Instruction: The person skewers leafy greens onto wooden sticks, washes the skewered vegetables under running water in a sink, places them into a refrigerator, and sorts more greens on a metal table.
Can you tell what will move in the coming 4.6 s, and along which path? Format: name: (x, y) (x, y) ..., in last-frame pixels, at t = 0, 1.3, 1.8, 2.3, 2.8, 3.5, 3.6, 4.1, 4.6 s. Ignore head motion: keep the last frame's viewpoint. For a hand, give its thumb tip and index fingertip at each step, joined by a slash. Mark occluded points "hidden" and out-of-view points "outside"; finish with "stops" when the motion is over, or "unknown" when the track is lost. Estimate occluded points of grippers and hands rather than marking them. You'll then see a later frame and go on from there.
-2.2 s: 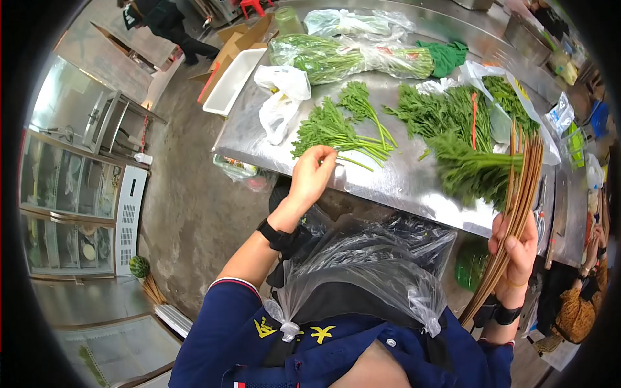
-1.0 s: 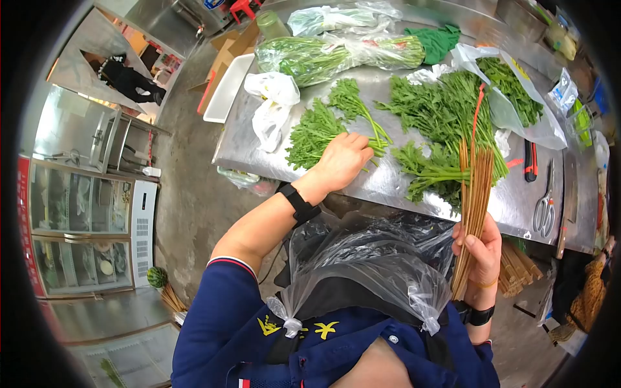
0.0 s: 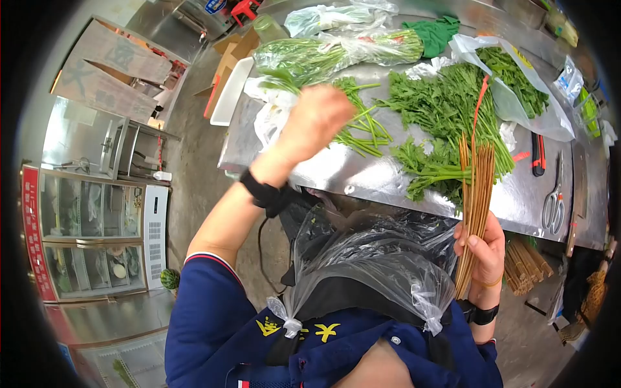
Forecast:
bundle of wooden skewers with greens: (475, 202) (466, 209) (456, 206) (437, 208) (424, 212) (424, 214) stops
leafy green sprig: (287, 84) (307, 89) (312, 76) (349, 205) (346, 203) (342, 213) (341, 215) (342, 218) (349, 223)
left hand: (343, 117)/(350, 109) (270, 54)/(281, 47) (253, 33)/(266, 30) (367, 149)/(382, 155) (367, 166)/(380, 172) (370, 179)/(380, 181) (370, 179)/(380, 186) (368, 179)/(380, 188) (375, 193)/(384, 201)
right hand: (473, 234)/(467, 206) (460, 245)/(457, 219) (453, 241)/(450, 217) (427, 244)/(429, 220) (416, 249)/(418, 221) stops

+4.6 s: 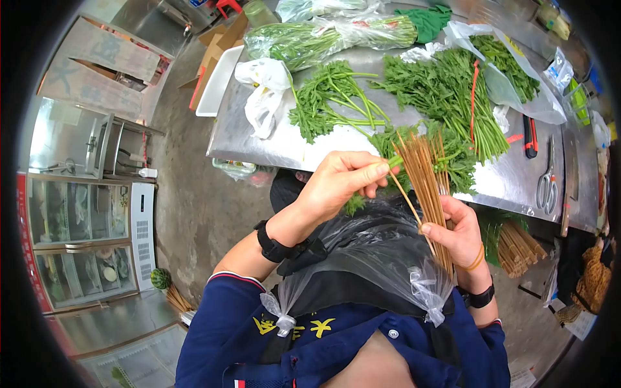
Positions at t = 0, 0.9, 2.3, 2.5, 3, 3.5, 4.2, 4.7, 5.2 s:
bundle of wooden skewers with greens: (429, 192) (443, 192) (473, 195) (469, 194) (432, 197) (424, 203) (423, 198) (419, 202) (424, 198)
leafy green sprig: (357, 199) (394, 183) hidden hidden hidden hidden hidden hidden hidden
leafy green sprig: hidden hidden (333, 56) (320, 54) (356, 189) (348, 211) (371, 202) (368, 205) (389, 185)
left hand: (384, 165)/(392, 175) (408, 168)/(398, 159) (302, 13)/(303, 8) (265, 3)/outside (379, 158)/(390, 163) (381, 163)/(390, 167) (381, 170)/(387, 173) (374, 169)/(385, 176) (381, 176)/(390, 178)
right hand: (423, 228)/(422, 201) (447, 226)/(433, 203) (473, 229)/(463, 207) (469, 228)/(459, 206) (431, 233)/(430, 223) (425, 234)/(422, 226) (420, 230)/(419, 218) (415, 230)/(418, 220) (418, 227)/(421, 220)

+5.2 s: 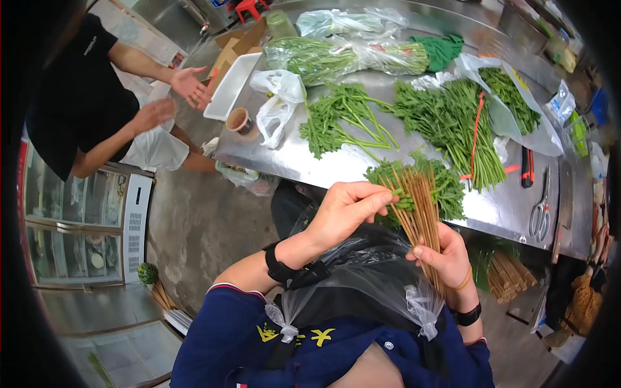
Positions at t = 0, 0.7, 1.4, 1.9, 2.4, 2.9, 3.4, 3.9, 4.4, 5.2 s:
bundle of wooden skewers with greens: (423, 219) (422, 220) (421, 214) (430, 216) (463, 209) (466, 204) (445, 212) (436, 215) (422, 218) (420, 217)
leafy green sprig: (393, 204) (401, 208) (404, 217) (395, 206) hidden hidden hidden hidden hidden hidden
leafy green sprig: hidden hidden hidden hidden (355, 96) (360, 82) (327, 63) (342, 194) (350, 206) (389, 208)
left hand: (387, 195)/(394, 198) (394, 207)/(394, 211) (396, 213)/(399, 216) (396, 192)/(398, 192) (362, 140)/(362, 140) (375, 89)/(374, 90) (283, 19)/(290, 19) (364, 141)/(376, 144) (371, 175)/(380, 183) (388, 209)/(396, 211)
right hand: (416, 245)/(419, 239) (416, 245)/(418, 237) (417, 242)/(414, 230) (436, 244)/(424, 229) (465, 244)/(454, 229) (469, 241)/(459, 228) (449, 244)/(438, 231) (429, 244)/(432, 234) (412, 251)/(415, 242) (412, 251)/(415, 239)

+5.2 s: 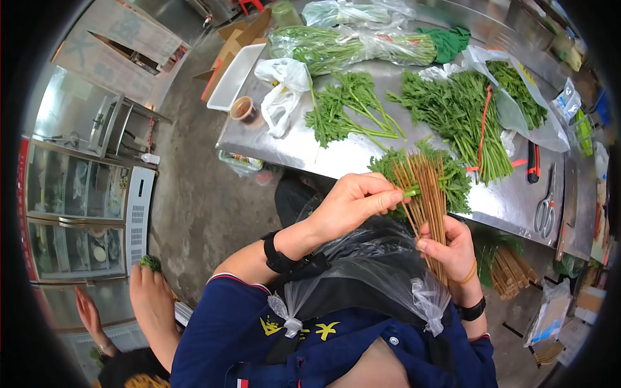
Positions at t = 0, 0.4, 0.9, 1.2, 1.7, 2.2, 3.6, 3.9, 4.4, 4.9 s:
bundle of wooden skewers with greens: (429, 208) (434, 208) (459, 203) (459, 201) (437, 201) (435, 205) (431, 205) (441, 203) (438, 203) (431, 207)
leafy green sprig: (317, 110) (317, 110) (315, 107) (325, 99) (364, 192) (365, 200) (406, 194) hidden hidden hidden
thin leafy green sprig: hidden hidden hidden hidden (327, 122) (327, 122) (327, 122) (327, 122) (325, 125) (366, 188)
left hand: (398, 198)/(405, 200) (401, 193)/(405, 193) (313, 94)/(306, 98) (325, 84)/(325, 87) (381, 162)/(391, 171) (391, 161)/(404, 166) (405, 203)/(406, 204) (331, 138)/(335, 129) (335, 154)/(337, 150) (376, 158)/(387, 161)
right hand: (421, 242)/(423, 230) (435, 241)/(432, 220) (462, 237)/(452, 219) (462, 236)/(451, 218) (434, 237)/(428, 222) (428, 242)/(433, 233) (425, 241)/(431, 232) (436, 238)/(443, 228) (434, 239)/(440, 229) (425, 243)/(432, 235)

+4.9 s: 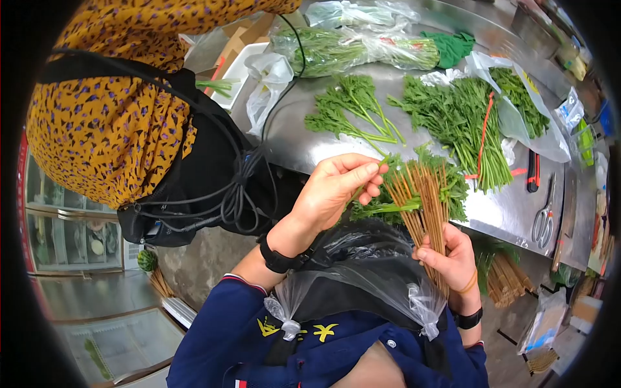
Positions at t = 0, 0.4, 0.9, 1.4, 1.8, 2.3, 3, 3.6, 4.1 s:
bundle of wooden skewers with greens: (427, 213) (425, 214) (423, 213) (422, 212) (421, 213) (419, 216) (456, 226) (455, 228) (454, 222)
thin leafy green sprig: (357, 194) (377, 189) (375, 185) (376, 188) (390, 200) (393, 217) hidden hidden hidden
leafy green sprig: hidden hidden hidden hidden hidden (340, 123) (340, 123) (340, 118) (328, 100)
left hand: (373, 163)/(384, 167) (382, 177)/(390, 183) (378, 177)/(384, 182) (378, 182)/(383, 182) (389, 202)/(393, 203) (393, 220)/(393, 214) (371, 157)/(372, 149) (384, 136)/(383, 132) (319, 62)/(323, 57)
right hand: (420, 249)/(426, 242) (414, 250)/(422, 242) (413, 248)/(421, 240) (415, 246)/(422, 237) (414, 247)/(421, 238) (413, 250)/(419, 240) (447, 261)/(449, 246) (453, 265)/(453, 248) (449, 256)/(451, 240)

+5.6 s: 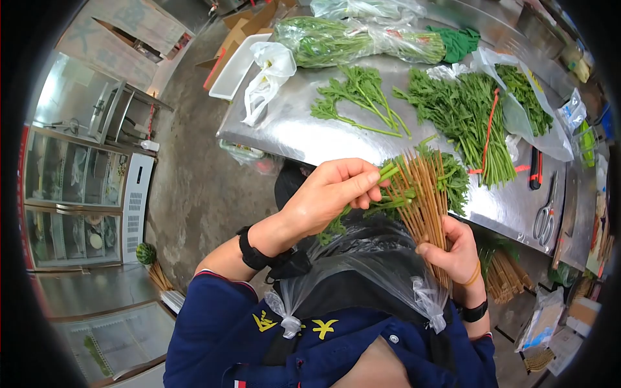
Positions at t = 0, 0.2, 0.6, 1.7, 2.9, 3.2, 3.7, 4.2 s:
bundle of wooden skewers with greens: (425, 207) (424, 207) (421, 207) (421, 208) (437, 205) (452, 206) (457, 207) (447, 208)
leafy green sprig: (347, 208) (348, 208) (349, 206) (394, 201) (396, 193) hidden hidden hidden
leafy green sprig: (364, 97) (364, 97) (364, 97) (364, 97) (364, 97) (364, 97) (372, 82) (359, 87)
left hand: (375, 174)/(386, 182) (376, 172)/(388, 179) (376, 175)/(388, 180) (388, 206)/(390, 209) (392, 193)/(393, 184) (378, 121)/(381, 112) (395, 101)/(402, 97) (374, 109)/(382, 103)
right hand: (421, 246)/(424, 238) (419, 247)/(424, 240) (417, 248)/(423, 241) (414, 245)/(421, 237) (446, 243)/(435, 225) (458, 243)/(449, 226) (462, 245)/(455, 229) (454, 246)/(446, 229)

